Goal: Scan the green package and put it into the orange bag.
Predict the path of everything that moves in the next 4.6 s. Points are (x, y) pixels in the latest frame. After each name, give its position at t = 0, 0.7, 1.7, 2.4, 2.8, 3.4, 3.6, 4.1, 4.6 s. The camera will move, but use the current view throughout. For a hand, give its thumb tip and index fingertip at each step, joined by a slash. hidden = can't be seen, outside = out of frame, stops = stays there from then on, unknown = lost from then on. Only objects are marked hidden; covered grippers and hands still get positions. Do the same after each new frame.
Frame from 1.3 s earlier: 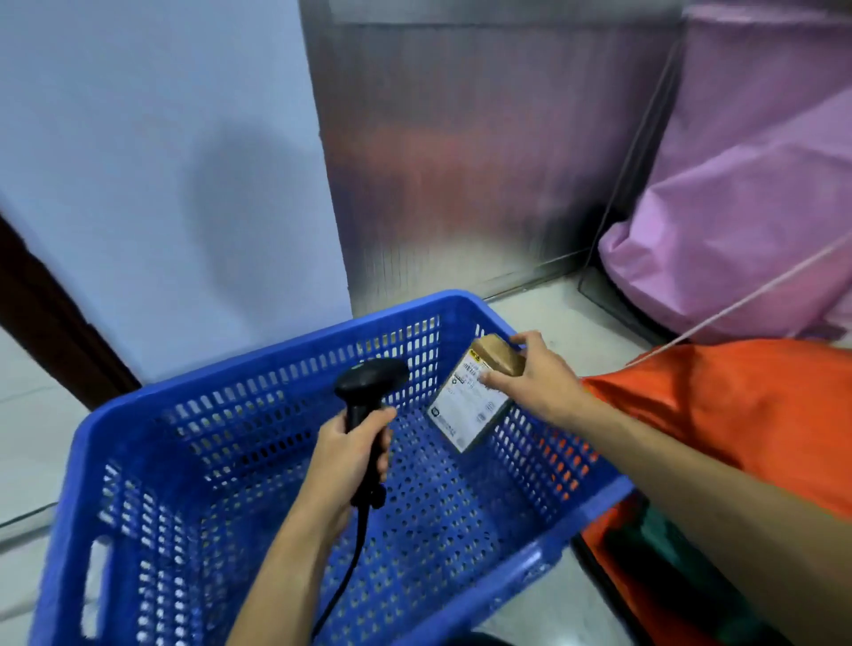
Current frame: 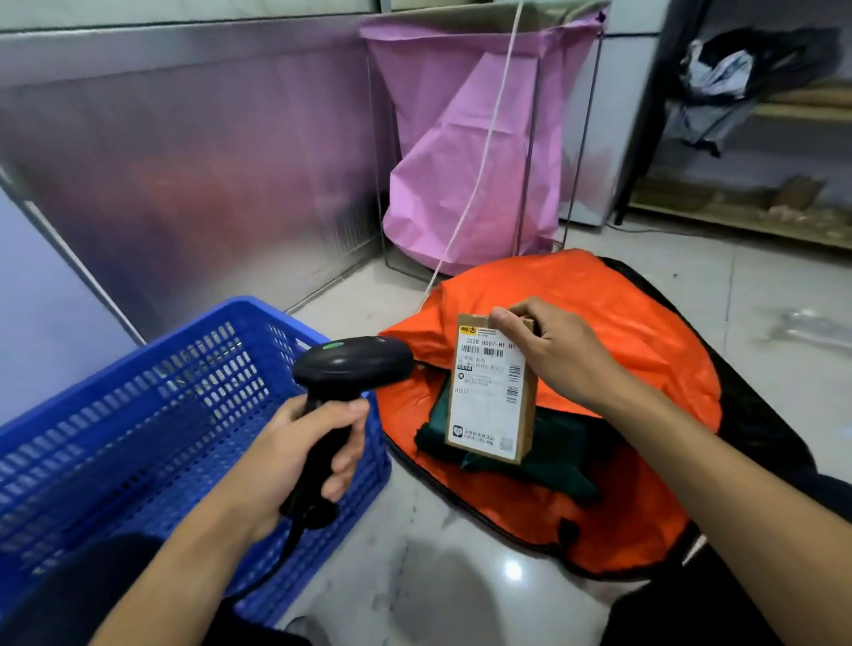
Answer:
small cardboard box with white label: (491, 389) (507, 399) (494, 440) (567, 439) (614, 444) (563, 374) (539, 401) (513, 384) (484, 365)
black corded barcode scanner: (335, 406) (346, 418) (354, 419) (457, 396) (462, 396) (451, 381) (438, 372) (424, 360) (423, 358)
orange bag with black trim: (566, 386) (566, 386) (566, 386) (566, 386) (566, 386) (546, 364) (546, 366) (544, 370) (553, 369)
left hand: (370, 413)/(360, 434) (380, 424)/(365, 447) (394, 419)/(389, 437) (491, 387)/(488, 407) (494, 390)/(487, 411) (480, 372)/(476, 395) (465, 362)/(463, 384) (451, 348)/(450, 367) (446, 346)/(446, 367)
right hand: (495, 311)/(497, 326) (509, 316)/(514, 332) (487, 389)/(506, 371) (599, 426)/(602, 446) (636, 437)/(648, 467) (575, 377)/(576, 393) (553, 393)/(551, 408) (523, 395)/(517, 400) (533, 339)/(512, 352)

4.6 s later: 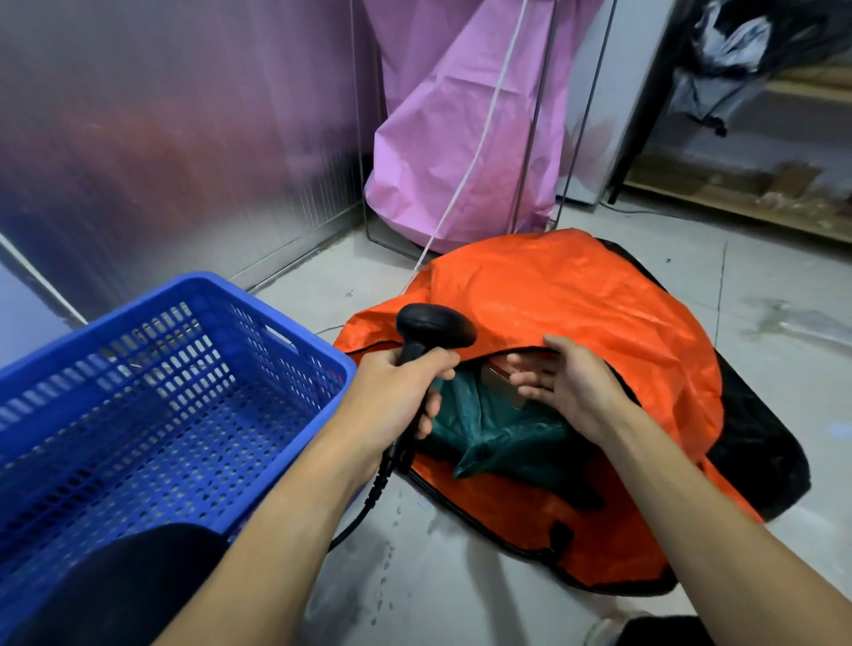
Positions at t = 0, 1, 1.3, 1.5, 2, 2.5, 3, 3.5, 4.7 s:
black corded barcode scanner: (423, 366) (389, 364) (295, 373) (174, 378) outside hidden outside outside outside
orange bag with black trim: (566, 373) (597, 397) (597, 397) (597, 397) (597, 397) (597, 397) hidden hidden hidden
left hand: (453, 353)/(451, 378) (423, 350)/(423, 375) (331, 345)/(345, 374) (202, 325)/(236, 363) outside unknown
right hand: (544, 338)/(518, 350) (473, 357)/(453, 382) (374, 333)/(349, 365) (257, 335)/(231, 374) outside unknown

